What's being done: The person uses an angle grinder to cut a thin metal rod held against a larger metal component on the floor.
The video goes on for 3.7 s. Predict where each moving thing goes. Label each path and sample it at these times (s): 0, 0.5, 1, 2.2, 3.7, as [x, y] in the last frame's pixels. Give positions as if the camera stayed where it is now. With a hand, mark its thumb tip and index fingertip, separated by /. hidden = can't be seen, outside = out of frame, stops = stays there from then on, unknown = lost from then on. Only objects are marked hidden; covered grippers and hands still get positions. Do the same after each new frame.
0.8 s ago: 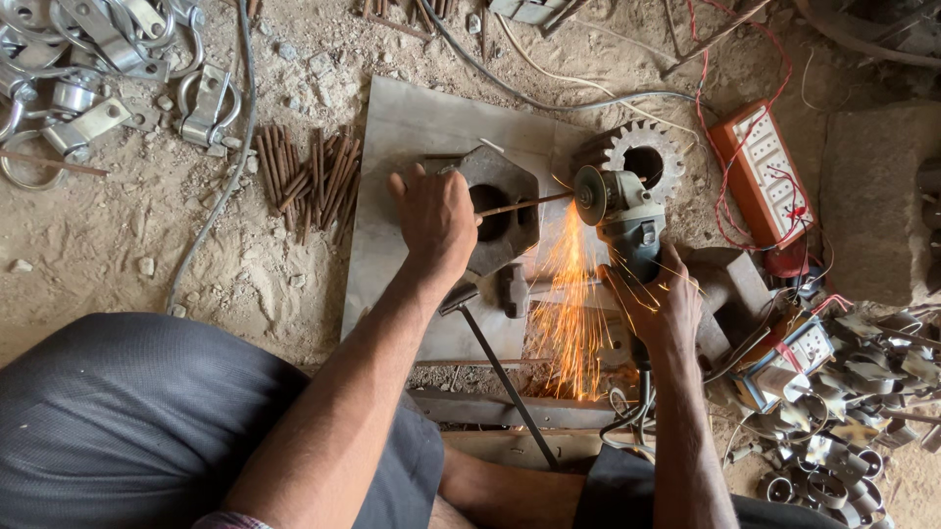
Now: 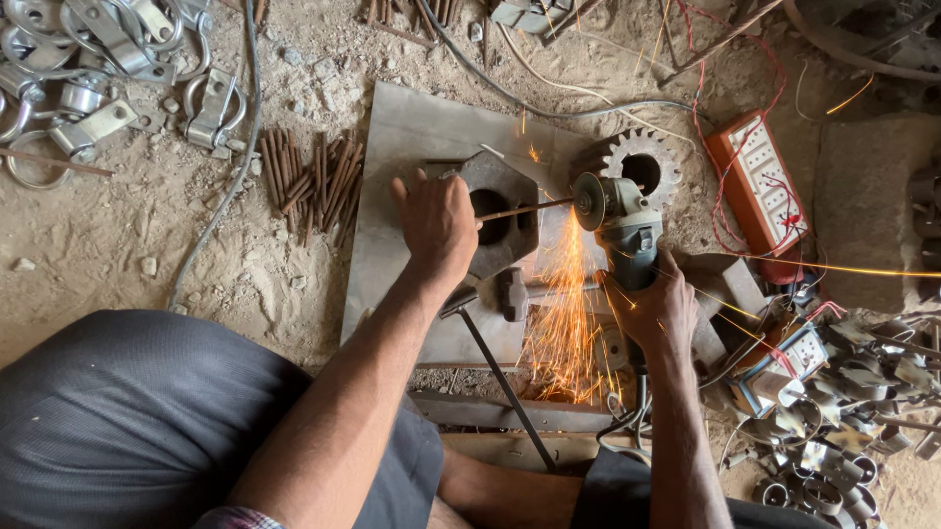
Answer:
angle grinder: [632, 260] [653, 264] [708, 272] [738, 293] [738, 296]
long thin metal rod: [513, 212] [531, 206] [551, 197] stops
right hand: [600, 277]/[637, 258] [629, 273]/[653, 281] [759, 276]/[699, 281] [734, 286]/[739, 305] [557, 296]/[556, 292]

